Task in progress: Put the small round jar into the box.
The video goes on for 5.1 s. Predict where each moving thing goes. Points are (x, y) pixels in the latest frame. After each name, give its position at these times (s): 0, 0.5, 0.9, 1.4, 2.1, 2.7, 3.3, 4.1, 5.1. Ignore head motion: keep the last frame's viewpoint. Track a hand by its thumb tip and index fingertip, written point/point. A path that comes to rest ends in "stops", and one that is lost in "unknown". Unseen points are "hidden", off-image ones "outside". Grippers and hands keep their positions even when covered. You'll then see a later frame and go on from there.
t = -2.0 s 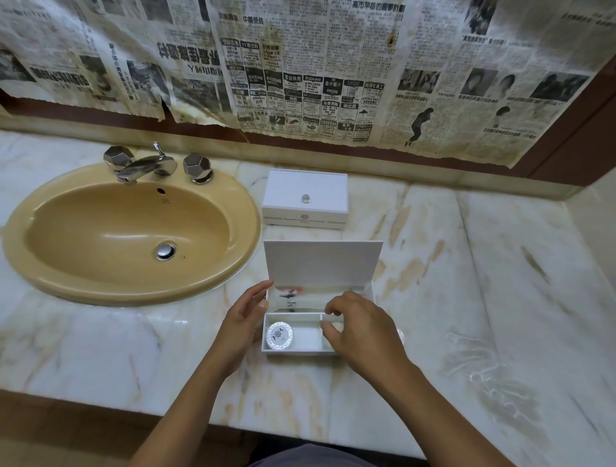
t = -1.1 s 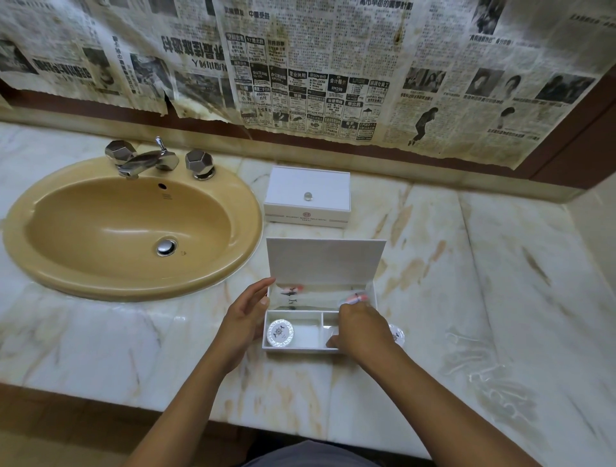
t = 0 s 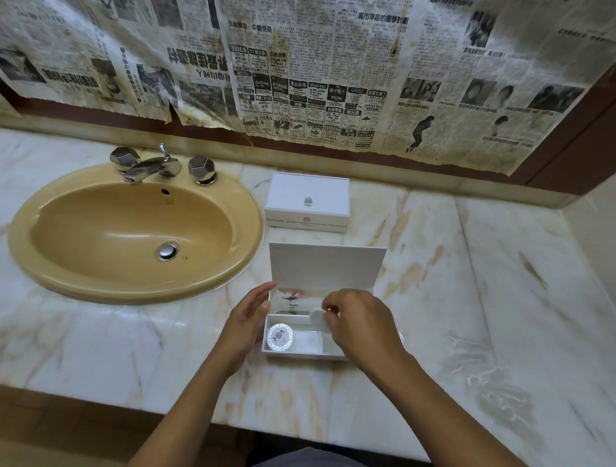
small round white jar: (320, 319) (315, 326) (311, 332) (307, 340) (307, 340) (307, 340) hidden hidden hidden
small round white jar: (393, 339) (393, 339) (393, 339) (392, 339) (389, 339) (325, 320) (313, 327) (300, 335) (303, 342)
right hand: (334, 307)/(324, 308) (319, 342)/(312, 338) (283, 333)/(303, 334) (373, 323)/(373, 305) (384, 347)/(383, 322) (311, 324)/(319, 314) (304, 332)/(304, 324) (287, 325)/(295, 320) (383, 342)/(384, 320)

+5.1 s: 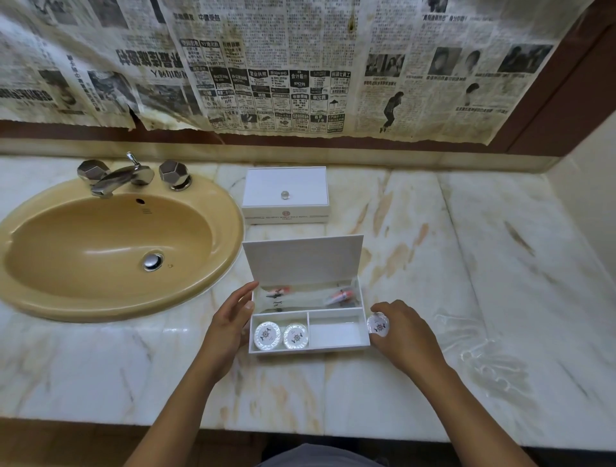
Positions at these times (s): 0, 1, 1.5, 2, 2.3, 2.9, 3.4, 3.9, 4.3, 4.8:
small round white jar: (378, 324) (297, 324) (284, 332) (288, 334) (291, 334) (295, 336) (295, 336) (295, 336) (295, 336) hidden
small round white jar: hidden (376, 328) (376, 328) (376, 328) (376, 328) (377, 327) (378, 326) (382, 317) (319, 316) (290, 332)
right hand: (372, 329)/(372, 306) (282, 326)/(287, 306) (293, 332)/(290, 326) (302, 329)/(291, 323) (272, 332)/(287, 331) (349, 287)/(347, 284) (372, 331)/(372, 305) (375, 320)/(378, 297) (312, 324)/(311, 312) (290, 341)/(296, 344)

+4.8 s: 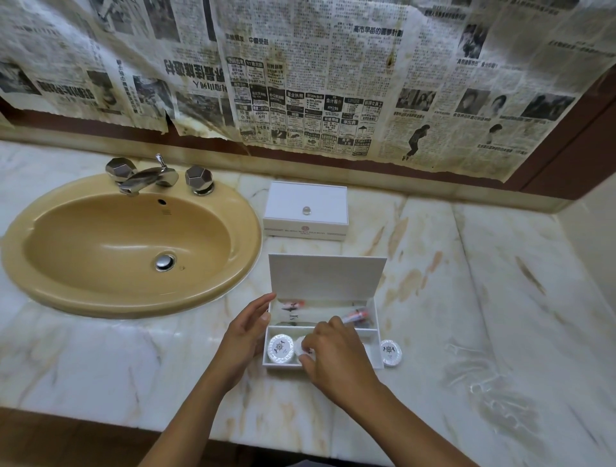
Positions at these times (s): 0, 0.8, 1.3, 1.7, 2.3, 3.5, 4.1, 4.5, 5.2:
small round white jar: (390, 352) (390, 352) (390, 351) (390, 351) (401, 323) (305, 344) (308, 348) stops
small round white jar: hidden hidden hidden hidden (394, 353) (394, 353) (394, 353) (394, 353) (402, 329)
right hand: (305, 356)/(310, 360) (284, 357)/(306, 365) (373, 322)/(367, 315) (383, 355)/(385, 330) (390, 327)/(399, 303) (295, 351)/(306, 363) (327, 326)/(325, 331) (391, 330)/(393, 315) (388, 327)/(399, 310)

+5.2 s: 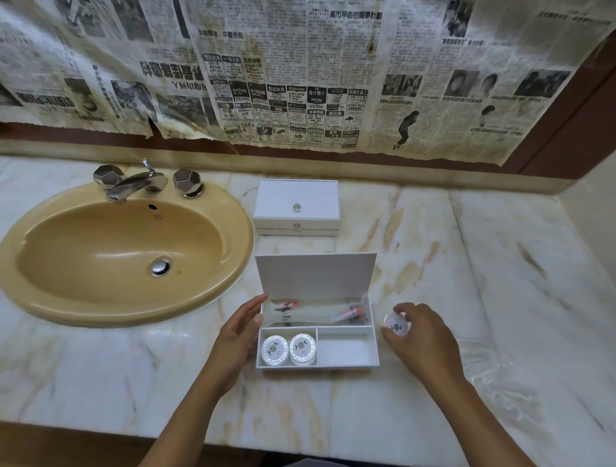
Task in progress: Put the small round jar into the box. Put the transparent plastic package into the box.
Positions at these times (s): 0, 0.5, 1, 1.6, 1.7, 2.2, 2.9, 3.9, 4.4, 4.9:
small round white jar: (397, 325) (297, 350) stops
pile of transparent plastic packages: (494, 382) (494, 382) (494, 382) (494, 382) (494, 382) (494, 382) (491, 392) (477, 393) (462, 385) (439, 379)
right hand: (383, 323)/(394, 305) (289, 361)/(298, 344) (306, 369)/(308, 360) (288, 345)/(300, 341) (291, 340)/(300, 337) (418, 336)/(431, 321) (416, 349)/(434, 329) (438, 351)/(459, 333) (410, 353)/(431, 335) (391, 346)/(406, 323)

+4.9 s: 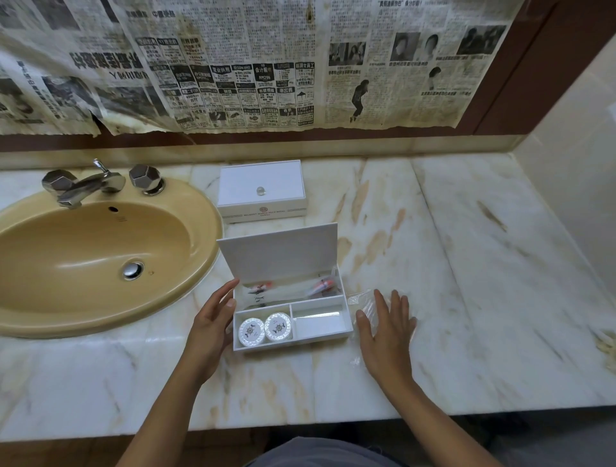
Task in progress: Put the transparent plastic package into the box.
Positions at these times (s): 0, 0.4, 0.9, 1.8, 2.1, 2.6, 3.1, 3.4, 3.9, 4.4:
transparent plastic package: hidden hidden (357, 299) (354, 298) (356, 293) (292, 315) (293, 324) (302, 321) stops
pile of transparent plastic packages: (383, 323) (381, 328) (345, 322) stops
right hand: (363, 312)/(377, 289) (370, 315)/(357, 297) (371, 305)/(366, 302) (374, 290)/(369, 297) (370, 285)/(365, 278) (312, 303)/(309, 308) (310, 319)/(316, 328) (304, 306)/(301, 309) (355, 291)/(360, 277) (362, 292)/(359, 280)

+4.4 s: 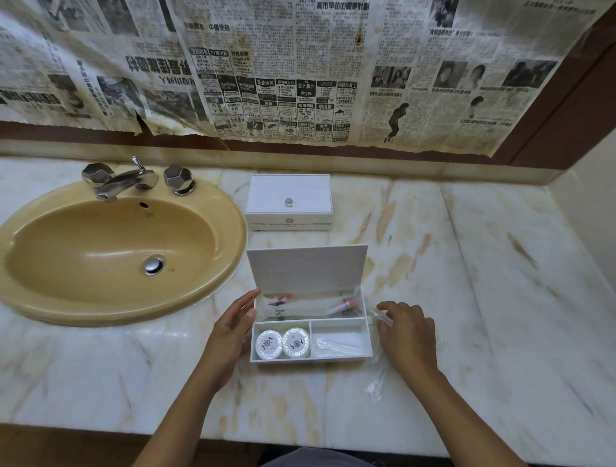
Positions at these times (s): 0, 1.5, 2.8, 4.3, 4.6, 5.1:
transparent plastic package: (382, 317) (332, 328) (337, 346) stops
transparent plastic package: hidden hidden (370, 294) (333, 342) stops
right hand: (384, 316)/(381, 303) (335, 314)/(330, 314) (364, 288)/(364, 288) (388, 338)/(371, 321) (382, 332)/(370, 324) (381, 331)/(372, 332)

